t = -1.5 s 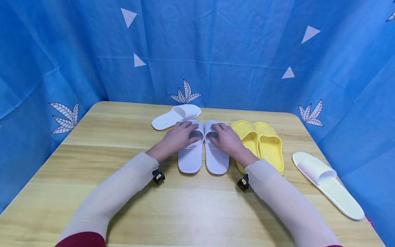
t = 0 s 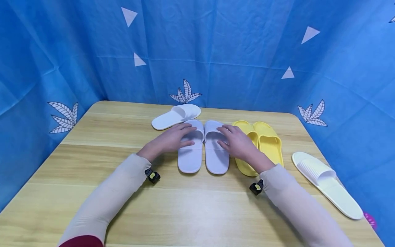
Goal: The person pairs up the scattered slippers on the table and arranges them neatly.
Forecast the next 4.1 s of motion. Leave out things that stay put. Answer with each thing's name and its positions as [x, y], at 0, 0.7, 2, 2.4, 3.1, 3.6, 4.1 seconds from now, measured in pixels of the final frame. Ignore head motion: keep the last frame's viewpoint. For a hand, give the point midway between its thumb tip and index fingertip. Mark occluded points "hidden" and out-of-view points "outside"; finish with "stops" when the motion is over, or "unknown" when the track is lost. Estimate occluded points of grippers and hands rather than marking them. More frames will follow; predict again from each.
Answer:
left hand: [193, 136] [191, 136] [181, 125] [181, 121] [179, 115] [181, 113] [182, 113]
right hand: [215, 136] [232, 139] [266, 153] [279, 157] [298, 164] [302, 169] [302, 169]

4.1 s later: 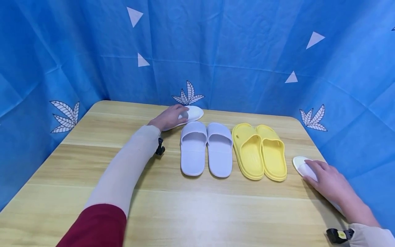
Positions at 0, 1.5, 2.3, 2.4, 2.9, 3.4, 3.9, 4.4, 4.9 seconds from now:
white slipper: [179, 117] [172, 121] [168, 125] [167, 125] [163, 127] [159, 130] [156, 134] [153, 136] [151, 137]
white slipper: [326, 187] [319, 187] [317, 188] [318, 187] [310, 187] [295, 189] [283, 191] [269, 197] [252, 198]
left hand: [185, 114] [181, 117] [178, 121] [177, 121] [173, 122] [170, 125] [167, 128] [164, 130] [162, 132]
right hand: [302, 169] [302, 172] [302, 173] [303, 173] [297, 175] [282, 183] [270, 188] [256, 197] [240, 200]

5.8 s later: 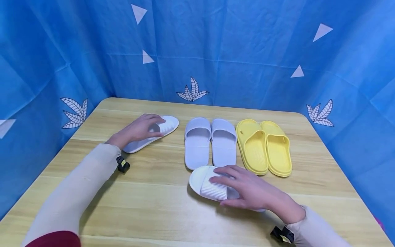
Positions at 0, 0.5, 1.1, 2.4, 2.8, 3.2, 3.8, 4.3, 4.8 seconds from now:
white slipper: [151, 134] [148, 134] [145, 134] [139, 134] [137, 134] [136, 134] [135, 134] stops
white slipper: [226, 188] [212, 185] [199, 182] [177, 167] [174, 161] [173, 155] [170, 146] stops
left hand: [161, 128] [159, 128] [156, 127] [148, 127] [147, 126] [146, 125] [145, 125] stops
right hand: [213, 193] [197, 189] [182, 183] [158, 158] [155, 150] [155, 144] [154, 131] stops

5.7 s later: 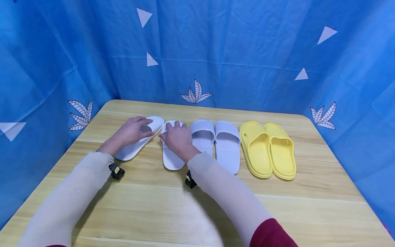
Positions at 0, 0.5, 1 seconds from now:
white slipper: [139, 137] [144, 139] [148, 140]

